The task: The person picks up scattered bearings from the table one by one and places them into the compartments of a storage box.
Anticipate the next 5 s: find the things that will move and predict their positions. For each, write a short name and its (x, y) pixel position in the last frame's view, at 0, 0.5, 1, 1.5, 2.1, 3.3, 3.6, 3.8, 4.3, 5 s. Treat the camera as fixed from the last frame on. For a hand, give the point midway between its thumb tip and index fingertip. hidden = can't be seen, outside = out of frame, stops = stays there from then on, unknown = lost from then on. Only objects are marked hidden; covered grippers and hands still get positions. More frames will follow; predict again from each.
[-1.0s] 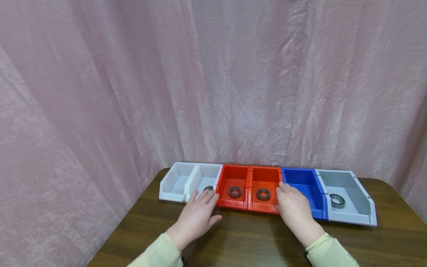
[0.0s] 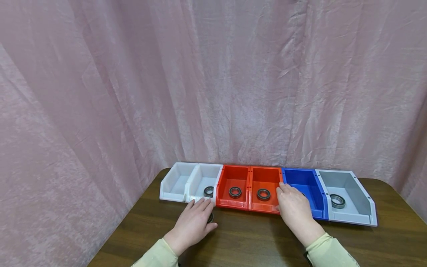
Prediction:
left hand: (213, 213) (210, 214) (208, 214) (206, 217) (207, 218) (206, 220) (205, 221) (205, 222) (205, 223) (206, 216)

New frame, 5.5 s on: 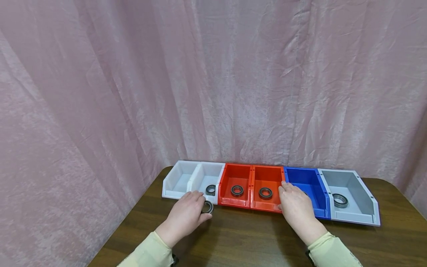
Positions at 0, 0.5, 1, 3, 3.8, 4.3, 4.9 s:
metal ring bearing: (207, 208) (203, 199) (198, 192) (182, 174) (182, 178) (183, 179) (182, 182)
left hand: (206, 208) (202, 202) (197, 193) (180, 176) (180, 179) (181, 179) (180, 183)

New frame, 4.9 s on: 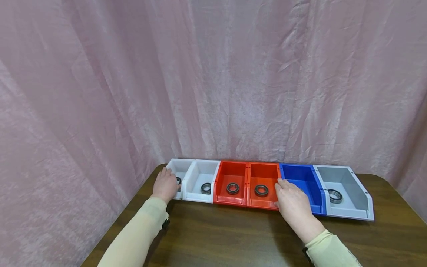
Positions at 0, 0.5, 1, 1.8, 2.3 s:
left hand: (175, 182) (176, 184) (177, 187) (178, 186) (178, 173)

